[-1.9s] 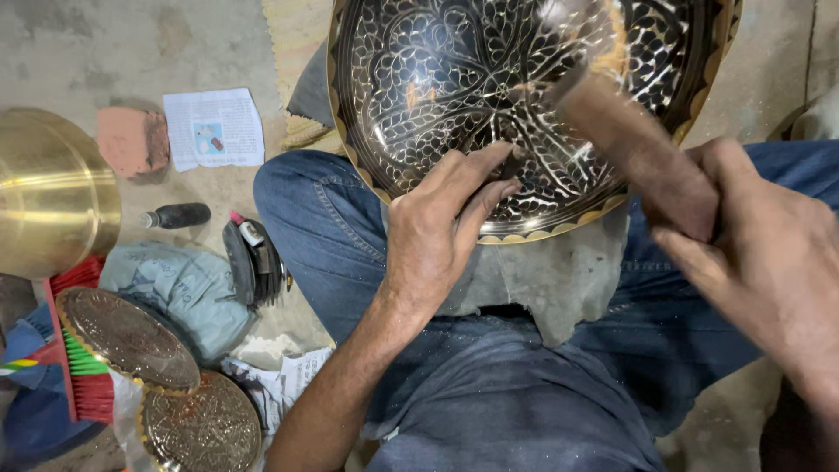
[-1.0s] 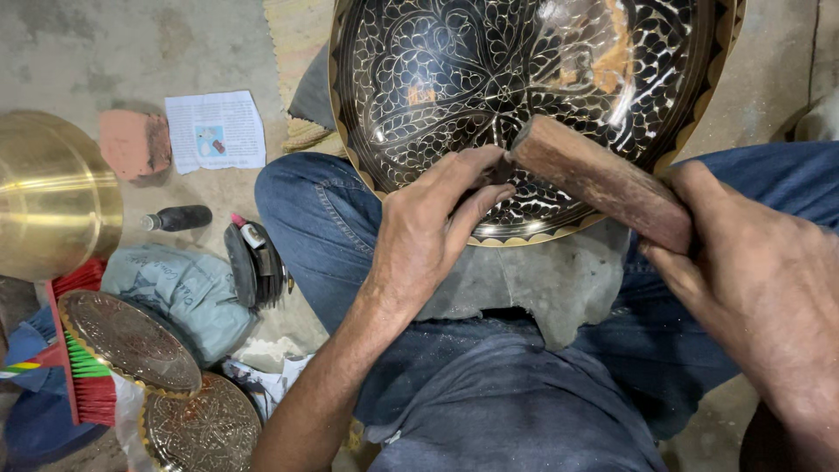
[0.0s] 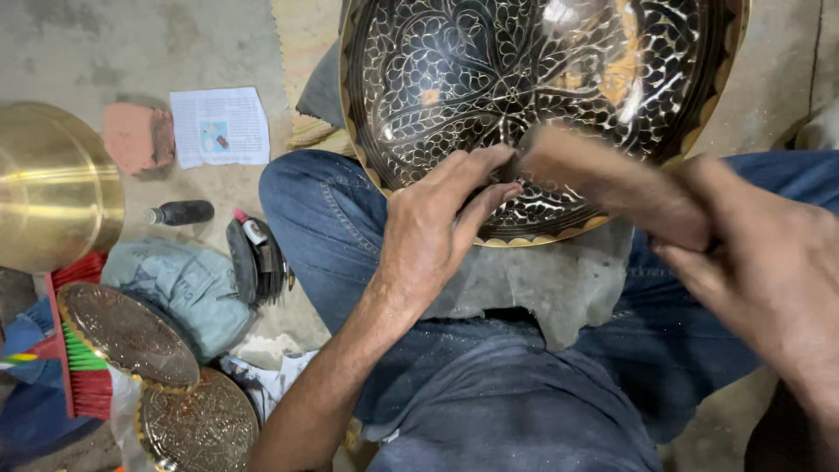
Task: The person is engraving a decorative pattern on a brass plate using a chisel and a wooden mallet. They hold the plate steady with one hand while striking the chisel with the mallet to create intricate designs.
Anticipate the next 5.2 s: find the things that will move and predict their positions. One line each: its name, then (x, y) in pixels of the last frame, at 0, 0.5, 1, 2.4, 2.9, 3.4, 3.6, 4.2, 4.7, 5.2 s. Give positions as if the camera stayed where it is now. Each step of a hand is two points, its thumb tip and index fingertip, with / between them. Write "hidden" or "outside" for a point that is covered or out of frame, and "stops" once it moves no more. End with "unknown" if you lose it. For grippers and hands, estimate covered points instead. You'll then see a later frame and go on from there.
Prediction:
wooden mallet stick: (621, 190) (653, 162) (615, 197) (621, 200) (664, 172) (615, 200) (612, 193) (620, 189) (614, 199) (783, 132)
right hand: (658, 248)/(686, 190) (663, 253)/(694, 206) (655, 264)/(689, 224) (654, 259)/(688, 213) (652, 256)/(687, 208) (639, 257)/(659, 195) (649, 263)/(677, 212) (657, 254)/(682, 197) (661, 255)/(689, 200) (683, 231)/(725, 180)

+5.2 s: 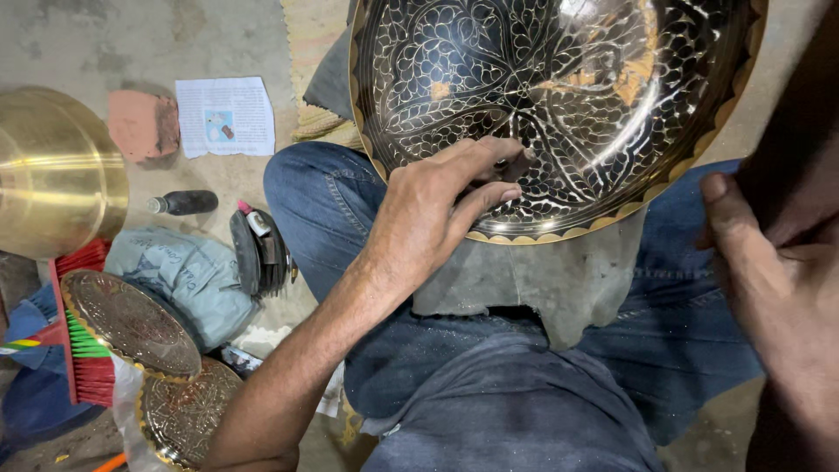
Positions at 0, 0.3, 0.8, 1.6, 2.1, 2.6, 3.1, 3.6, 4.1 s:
wooden mallet stick: (802, 131) (727, 130) (631, 206) (679, 175) (629, 201) (649, 179) (634, 182) (642, 176) (673, 149)
left hand: (515, 192)/(517, 146) (514, 192)/(517, 147) (512, 189)/(515, 147) (513, 194)/(519, 151) (511, 196)/(517, 152) (505, 183)/(501, 139) (515, 193)/(510, 148) (520, 184)/(511, 139) (526, 185)/(513, 146)
right hand: (693, 232)/(738, 180) (686, 224)/(718, 199) (665, 257)/(701, 214) (658, 257)/(700, 223) (657, 271)/(689, 224) (672, 255)/(701, 203) (668, 254)/(699, 207) (672, 247)/(703, 202) (655, 230)/(707, 182)

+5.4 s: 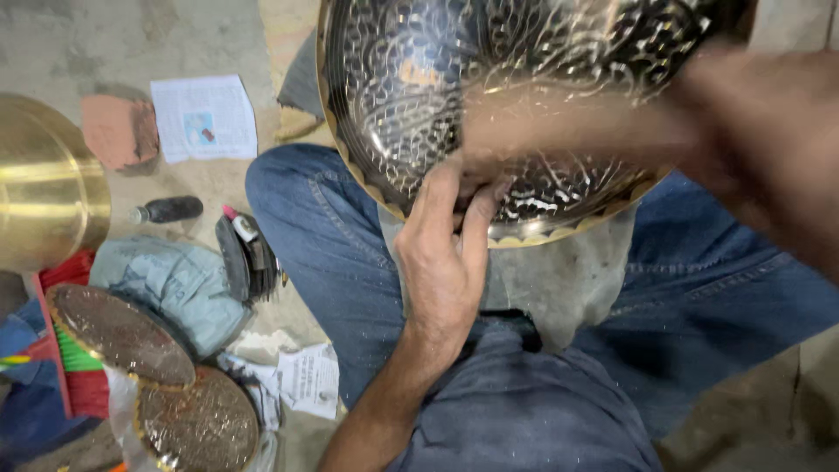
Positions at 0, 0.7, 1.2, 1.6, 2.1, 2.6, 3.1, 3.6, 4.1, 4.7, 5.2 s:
wooden mallet stick: (583, 128) (596, 141) (617, 152) (651, 80) (607, 118) (628, 155) (612, 159) (621, 149) (632, 139) outside outside
small metal chisel: (480, 177) (486, 174) (487, 172) (490, 162) (492, 161) (493, 170) (482, 185) (490, 171) (499, 159) (340, 191) (335, 166)
large black engraved brass plate: (527, 79) (527, 79) (527, 79) (527, 79) (527, 79) (527, 79) (527, 79) (527, 79) (527, 79) (527, 79) (550, 48)
left hand: (487, 188)/(467, 151) (489, 187)/(472, 152) (494, 186)/(477, 149) (497, 184)/(477, 147) (500, 184)/(480, 147) (498, 184)/(483, 147) (497, 184)/(478, 145) (500, 181)/(485, 148) (502, 183)/(486, 147) (373, 177)/(354, 153) (361, 139)/(337, 113)
right hand: (676, 155)/(688, 113) (698, 181)/(710, 139) (702, 185)/(689, 131) (686, 184)/(680, 105) (692, 189)/(687, 135) (701, 193)/(694, 131) (694, 199)/(686, 145) (683, 200)/(669, 127) (684, 218)/(676, 154) (734, 128)/(790, 85) (699, 134)/(750, 112)

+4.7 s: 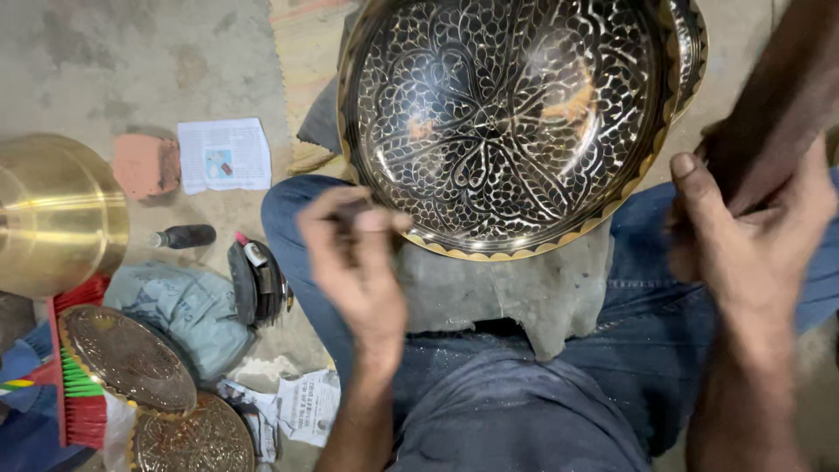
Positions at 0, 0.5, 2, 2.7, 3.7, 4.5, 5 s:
wooden mallet stick: (776, 111) (766, 121) (715, 141) (680, 153) (575, 185) (563, 164) (544, 162)
small metal chisel: (351, 216) (346, 196) (431, 224) (441, 192) (455, 195) (464, 193) (465, 196)
large black engraved brass plate: (507, 115) (522, 102) (521, 121) (537, 118) stops
left hand: (380, 205)/(364, 185) (369, 174)/(349, 153) (436, 216)/(428, 194) (463, 206)/(439, 192) (465, 212)/(445, 180) (475, 211)/(455, 182) (473, 214)/(454, 188)
right hand: (674, 165)/(714, 132) (653, 171)/(692, 153) (665, 198)/(727, 169) (628, 216)/(682, 176) (626, 247)/(633, 162) (619, 207)/(620, 153) (610, 198)/(623, 169)

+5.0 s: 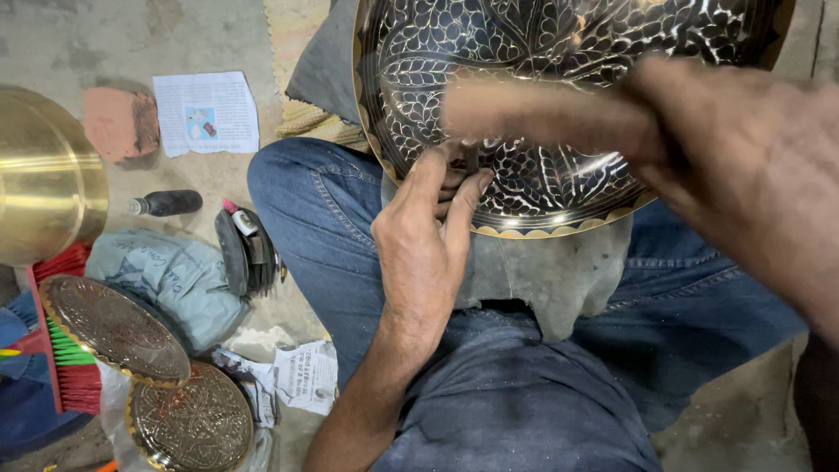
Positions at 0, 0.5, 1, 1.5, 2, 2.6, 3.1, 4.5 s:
wooden mallet stick: (561, 119) (576, 71) (588, 133) (585, 113) (584, 146) (776, 120) (811, 9) (663, 137)
small metal chisel: (471, 157) (470, 152) (472, 155) (473, 150) (475, 153) (333, 113) (389, 207) (556, 143)
large black engraved brass plate: (561, 68) (561, 68) (561, 68) (561, 68) (561, 68) (562, 50) (530, 63) (525, 77)
left hand: (478, 178)/(458, 148) (480, 175)/(459, 144) (476, 175)/(457, 143) (476, 176)/(463, 139) (473, 176)/(459, 138) (356, 99)/(332, 82) (420, 213)/(399, 186) (547, 171)/(548, 125)
right hand: (635, 162)/(653, 127) (639, 127)/(644, 65) (656, 169)/(662, 108) (645, 173)/(664, 132) (658, 192)/(682, 149) (675, 172)/(734, 160) (723, 89)/(803, 37) (687, 193)/(728, 123)

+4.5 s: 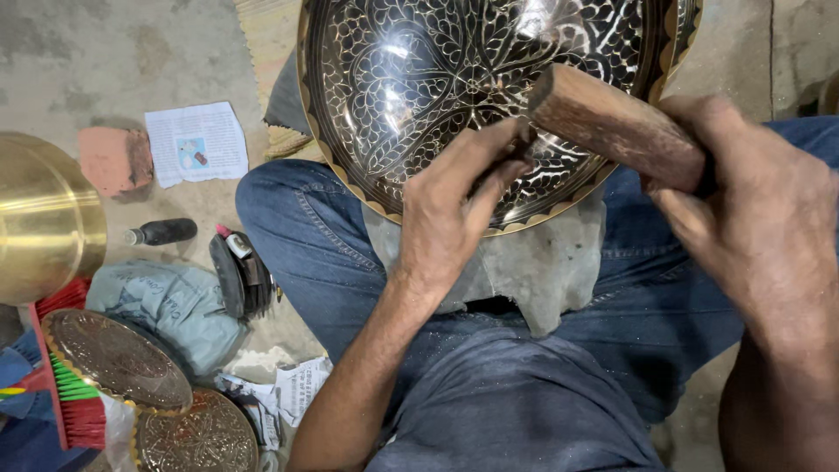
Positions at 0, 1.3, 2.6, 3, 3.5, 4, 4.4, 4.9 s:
wooden mallet stick: (621, 127) (634, 125) (616, 148) (616, 132) (569, 103) (588, 82) (588, 127) (600, 95)
small metal chisel: (523, 142) (522, 143) (520, 150) (484, 153) (485, 158) (485, 158) (482, 167) (489, 158)
left hand: (518, 169)/(513, 125) (518, 170)/(518, 126) (518, 172)/(520, 128) (493, 171)/(480, 137) (492, 177)/(472, 144) (487, 179)/(473, 141) stops
right hand: (650, 179)/(677, 109) (662, 176)/(676, 130) (658, 190)/(690, 139) (651, 178)/(667, 116) (618, 96)/(612, 54) (621, 128)/(620, 73) (647, 144)/(646, 100) (640, 163)/(645, 98)

